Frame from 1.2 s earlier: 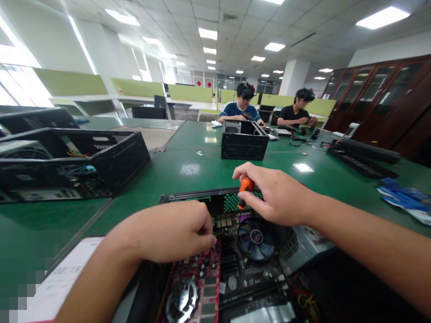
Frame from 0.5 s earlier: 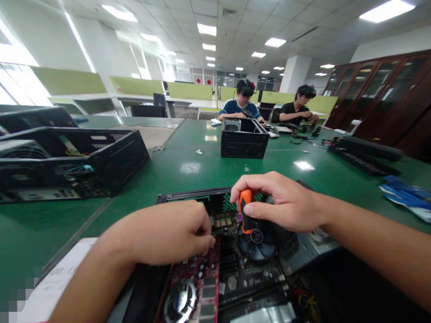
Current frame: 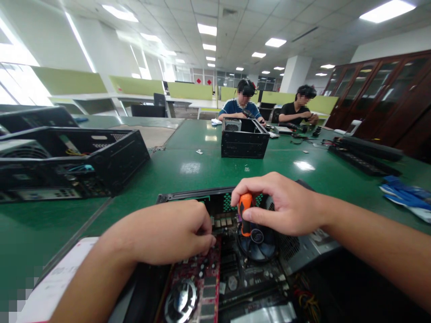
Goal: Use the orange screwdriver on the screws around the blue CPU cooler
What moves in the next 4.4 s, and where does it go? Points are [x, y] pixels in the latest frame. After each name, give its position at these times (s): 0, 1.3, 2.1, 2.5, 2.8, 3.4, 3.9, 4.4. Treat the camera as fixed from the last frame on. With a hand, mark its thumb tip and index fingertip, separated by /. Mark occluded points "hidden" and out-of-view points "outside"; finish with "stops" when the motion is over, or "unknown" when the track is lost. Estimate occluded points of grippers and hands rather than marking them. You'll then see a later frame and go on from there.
orange screwdriver: [246, 214] [245, 191] [248, 191] [248, 190] [270, 195] [274, 208] stops
right hand: [241, 217]/[233, 213] [245, 186]/[232, 183] [238, 188]/[240, 189] [241, 202]/[236, 189] [259, 201]/[263, 202] [270, 217]/[275, 223] stops

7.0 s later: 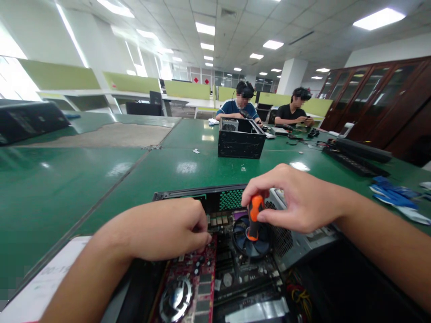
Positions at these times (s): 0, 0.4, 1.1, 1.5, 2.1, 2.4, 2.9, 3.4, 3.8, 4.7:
orange screwdriver: [255, 217] [256, 215] [250, 216] [242, 211] [243, 190] [243, 191] [243, 190] [241, 188] [247, 188] [269, 206]
right hand: [257, 216]/[243, 216] [264, 213]/[252, 221] [239, 216]/[242, 219] [238, 218]/[233, 210] [238, 192]/[235, 191] [237, 193]/[234, 191] [243, 189]/[227, 185] [242, 185]/[226, 178] [242, 189]/[239, 188] [264, 219]/[268, 226]

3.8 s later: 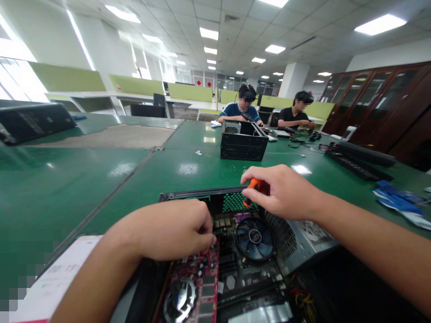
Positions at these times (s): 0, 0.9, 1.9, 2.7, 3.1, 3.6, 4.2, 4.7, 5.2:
orange screwdriver: [252, 190] [274, 209] [260, 228] [260, 217] [252, 217] [284, 199] [282, 210] stops
right hand: [247, 192]/[244, 191] [269, 221]/[273, 228] [272, 228]/[252, 231] [271, 219]/[249, 225] [244, 225]/[232, 217] [277, 198]/[263, 184] [274, 211]/[264, 203] [272, 214]/[265, 209] [278, 212]/[268, 204]

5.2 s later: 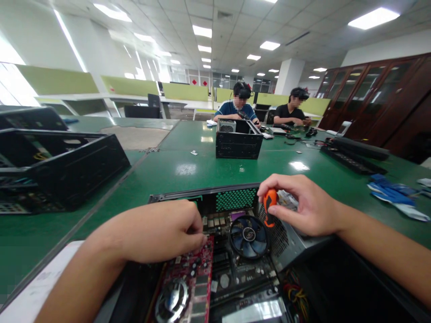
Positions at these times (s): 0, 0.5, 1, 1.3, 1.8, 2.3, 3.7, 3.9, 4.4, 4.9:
orange screwdriver: [270, 207] [269, 206] [249, 217] [228, 217] [250, 213] [248, 216] [255, 208] [255, 207] [248, 217] [245, 223]
right hand: [268, 209]/[258, 202] [258, 210]/[255, 195] [248, 221]/[233, 208] [229, 219]/[212, 217] [251, 211]/[236, 204] [245, 216]/[230, 208] [249, 203]/[244, 199] [249, 198]/[241, 194] [245, 213]/[230, 209] [245, 220]/[227, 216]

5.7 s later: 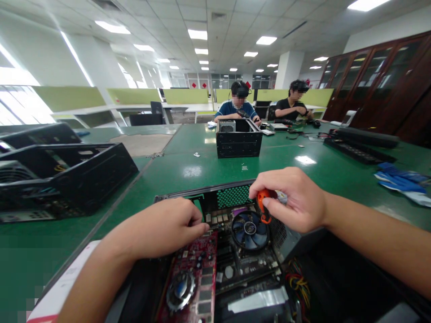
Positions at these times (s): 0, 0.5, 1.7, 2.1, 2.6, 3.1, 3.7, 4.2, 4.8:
orange screwdriver: [265, 205] [265, 209] [256, 215] [251, 214] [250, 209] [271, 207] [266, 206] [256, 209] [243, 219]
right hand: [264, 204]/[252, 206] [264, 208]/[257, 213] [262, 211]/[251, 213] [251, 211]/[246, 212] [254, 209]/[242, 209] [273, 209]/[271, 216] [262, 213]/[255, 210] [254, 211]/[240, 205] [238, 227]/[225, 215]

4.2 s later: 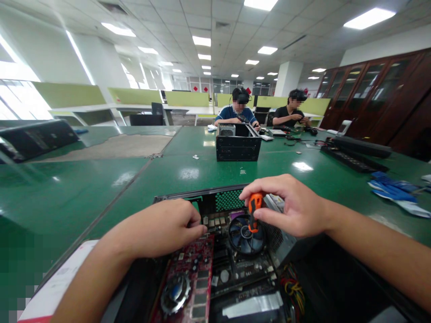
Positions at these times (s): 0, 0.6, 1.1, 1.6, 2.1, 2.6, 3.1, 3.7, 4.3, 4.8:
orange screwdriver: [255, 212] [242, 222] [245, 215] [268, 209] [266, 214] [265, 214] [266, 212] [264, 213] [247, 215] [244, 220]
right hand: [253, 214]/[240, 207] [236, 229]/[225, 217] [245, 218]/[231, 213] [266, 210]/[265, 219] [265, 215]/[263, 223] [264, 215]/[263, 223] [265, 215]/[264, 223] [262, 218]/[258, 219] [238, 224]/[236, 220] [235, 227]/[234, 227]

